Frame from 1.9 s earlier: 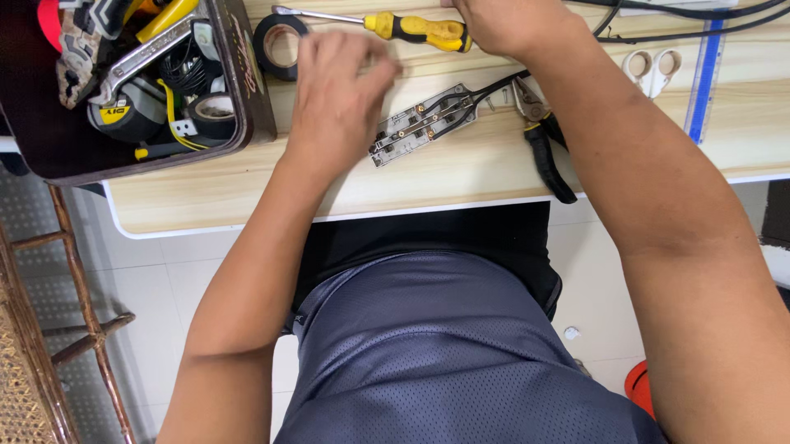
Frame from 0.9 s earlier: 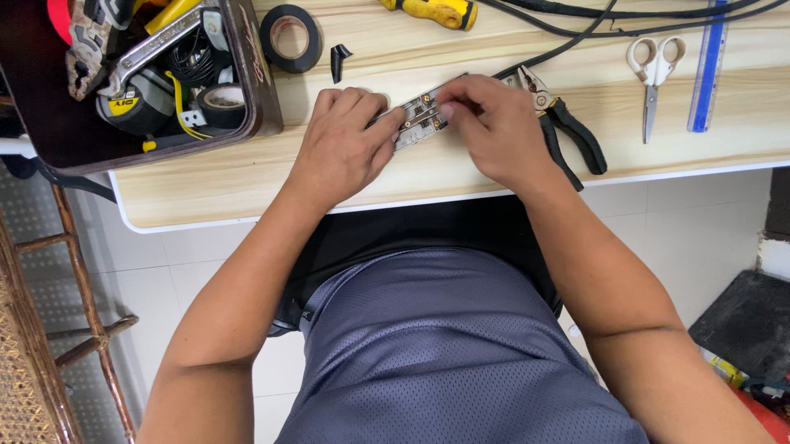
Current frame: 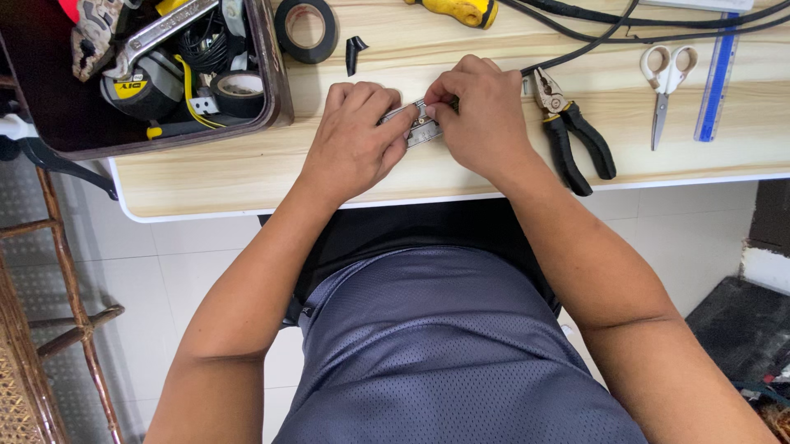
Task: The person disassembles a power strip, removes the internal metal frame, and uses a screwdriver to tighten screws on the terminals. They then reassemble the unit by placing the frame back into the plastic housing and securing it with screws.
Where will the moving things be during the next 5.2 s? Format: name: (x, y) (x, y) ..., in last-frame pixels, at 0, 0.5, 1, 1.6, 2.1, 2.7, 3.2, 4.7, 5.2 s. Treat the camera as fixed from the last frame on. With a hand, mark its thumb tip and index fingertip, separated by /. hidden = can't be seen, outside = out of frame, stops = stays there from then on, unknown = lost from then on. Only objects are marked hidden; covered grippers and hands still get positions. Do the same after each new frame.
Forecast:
power strip base with metal contacts and black cord: (422, 121) (418, 121) (430, 113) (450, 105) (475, 101) (491, 85) (447, 101) (452, 94) (449, 93)
black-handled pliers: (560, 117) (560, 117) (560, 117) (560, 117) (594, 107) (631, 82) (592, 100) stops
left hand: (403, 137)/(416, 110) (405, 132)/(408, 107) (419, 125)/(421, 102) (437, 136)/(445, 121) (467, 144)/(468, 111) (471, 109)/(478, 87) (387, 119)/(386, 103) (403, 127)/(404, 105) (401, 125)/(403, 109)
right hand: (430, 109)/(430, 107) (430, 110)/(429, 108) (457, 122)/(466, 112) (453, 136)/(471, 109) (530, 135)/(545, 130) (535, 107)/(552, 89) (545, 94)/(538, 83) (601, 84)/(600, 75) unknown

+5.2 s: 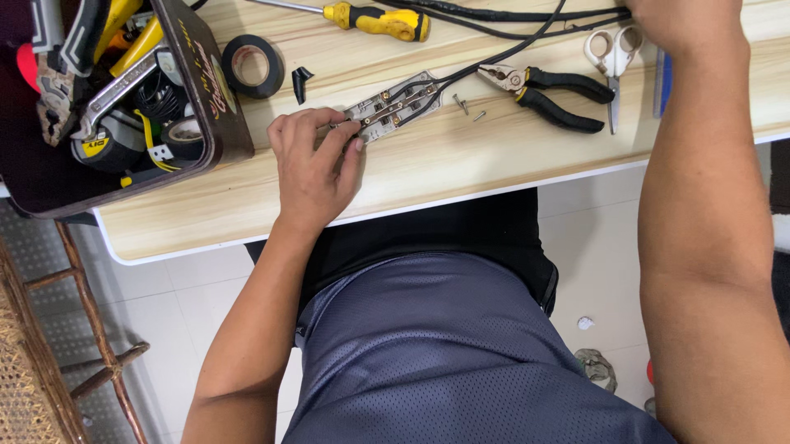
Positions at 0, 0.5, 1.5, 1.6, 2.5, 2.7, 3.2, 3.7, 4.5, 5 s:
power strip base with metal contacts and black cord: (389, 109) (386, 112) (367, 123) stops
white power strip cover: hidden (548, 20) (349, 184) (347, 184) (355, 185) (360, 185) (364, 188) (370, 186) (389, 150) (372, 139)
left hand: (358, 141)/(356, 127) (373, 150)/(358, 121) (283, 144)/(355, 113) (282, 144)/(355, 111) (299, 147)/(370, 110) (307, 150)/(376, 113) (317, 151)/(382, 116) (333, 154)/(369, 111) (380, 157)/(347, 97) (374, 149)/(345, 98)

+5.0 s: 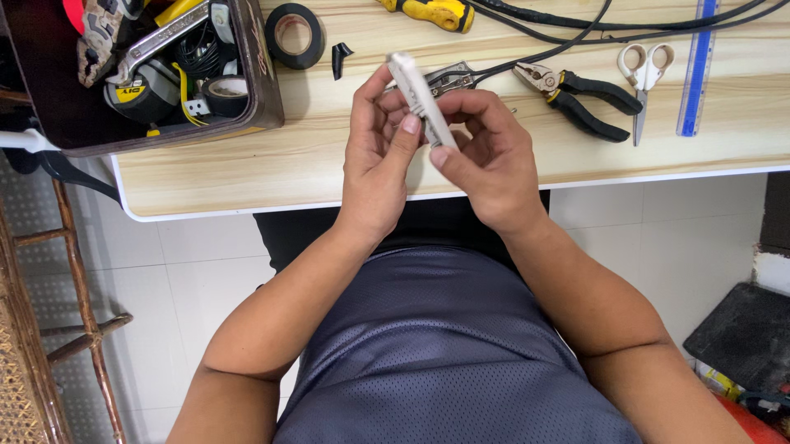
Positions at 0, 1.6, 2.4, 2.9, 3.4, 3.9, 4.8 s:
power strip base with metal contacts and black cord: (439, 81) (439, 81) (439, 81) (408, 77) (411, 69) stops
white power strip cover: (422, 104) (377, 146) (468, 65) (517, 42) (570, 18) outside outside
white-handled scissors: (643, 85) (643, 85) (643, 85) (643, 85) (643, 85) (643, 85) (642, 62)
left hand: (414, 121)/(391, 68) (362, 150)/(378, 142) (394, 148)/(376, 117) (391, 128)/(365, 67) (392, 125)/(376, 78) (398, 125)/(398, 85) (398, 126)/(391, 82)
right hand: (434, 154)/(443, 103) (388, 151)/(386, 141) (521, 63)/(526, 60) unknown

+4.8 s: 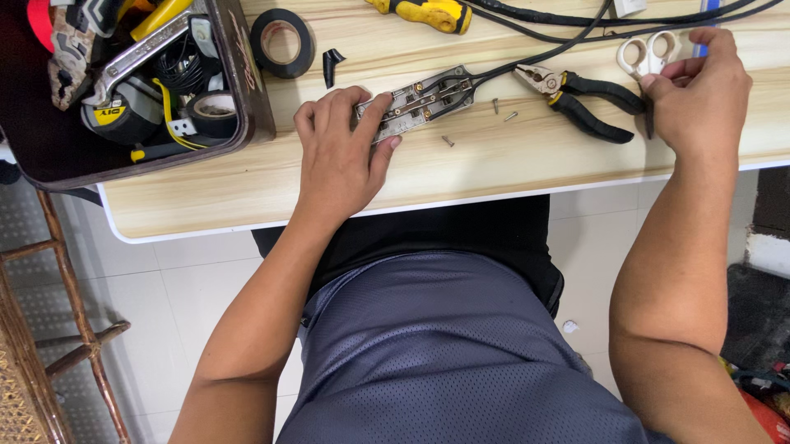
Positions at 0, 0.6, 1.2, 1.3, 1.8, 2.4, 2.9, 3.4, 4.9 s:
power strip base with metal contacts and black cord: (417, 102) (414, 102) (433, 99) (439, 97) (433, 94) (407, 103) (415, 100) (413, 104) (410, 92)
white-handled scissors: (648, 69) (645, 63) (639, 65) (649, 62) (629, 88) (413, 149) (411, 142) (412, 143) (414, 164)
left hand: (397, 141)/(388, 95) (396, 140)/(385, 97) (396, 141)/(388, 98) (399, 140)/(391, 98) (404, 138)/(395, 97) (390, 143)/(385, 102) (394, 140)/(391, 97) (392, 138)/(380, 90) (369, 89)/(374, 92)
right hand: (651, 79)/(690, 43) (640, 81)/(687, 29) (638, 87)/(668, 45) (642, 86)/(669, 46) (577, 96)/(602, 85) (426, 150)/(418, 141) (435, 164)/(402, 149) (432, 162)/(410, 154) (433, 192)/(403, 152)

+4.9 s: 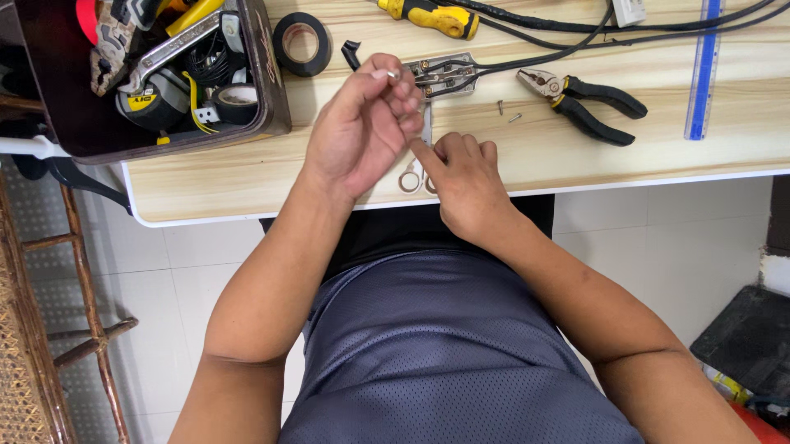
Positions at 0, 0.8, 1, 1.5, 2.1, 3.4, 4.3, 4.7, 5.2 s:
power strip base with metal contacts and black cord: (430, 76) (430, 76) (430, 76) (430, 76) (430, 76) (423, 73) (419, 74) (414, 78) (408, 76)
white power strip cover: (628, 11) (628, 11) (628, 11) (628, 11) (628, 11) (628, 11) (628, 11) (577, 19) (508, 29)
small threaded metal sleeve: (391, 75) (407, 91) (410, 92) hidden hidden (492, 109) (485, 105) stops
left hand: (384, 76)/(388, 79) (401, 87)/(409, 97) (402, 87)/(410, 97) (420, 158)/(423, 164) (420, 164)/(417, 163) (378, 114)/(372, 65) (379, 115)/(370, 65) (377, 114)/(362, 58) (377, 114)/(355, 49)
right hand: (441, 183)/(413, 144) (460, 171)/(433, 142) (460, 171)/(431, 140) (444, 186)/(444, 165) (479, 164)/(478, 165) (498, 124)/(499, 115) (573, 66)/(572, 58) unknown

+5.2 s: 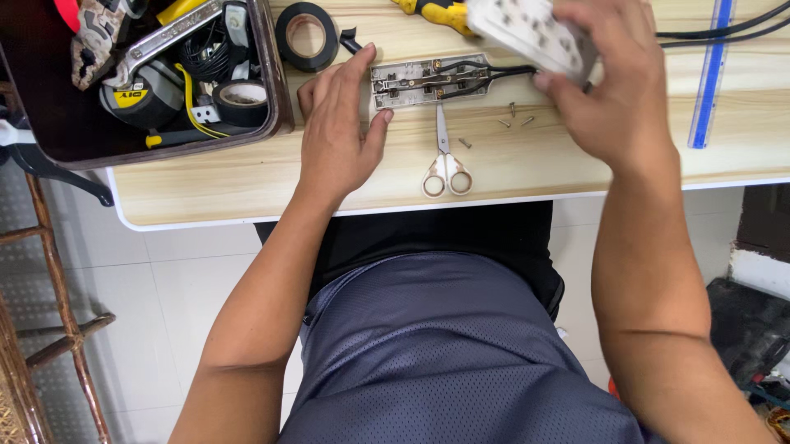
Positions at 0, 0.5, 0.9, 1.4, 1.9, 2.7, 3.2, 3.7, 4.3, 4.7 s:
power strip base with metal contacts and black cord: (430, 80) (433, 81) (432, 82) (433, 83) (432, 76) (409, 85) (405, 85) (414, 82) stops
white power strip cover: (531, 32) (536, 155) (518, 132) (523, 156) (492, 161) stops
left hand: (387, 115)/(368, 46) (391, 116)/(379, 55) (390, 116)/(378, 56) (390, 115)/(376, 57) (391, 112)/(377, 54) (399, 113)/(394, 63) (398, 111)/(400, 67) stops
right hand: (541, 82)/(558, 27) (558, 180)/(553, 141) (550, 140)/(546, 116) (538, 178)/(538, 134) (542, 103)/(529, 98) (422, 63)/(420, 65) (417, 60)/(418, 62) (437, 53)/(427, 47) (433, 77)/(414, 76) (430, 84)/(413, 78)

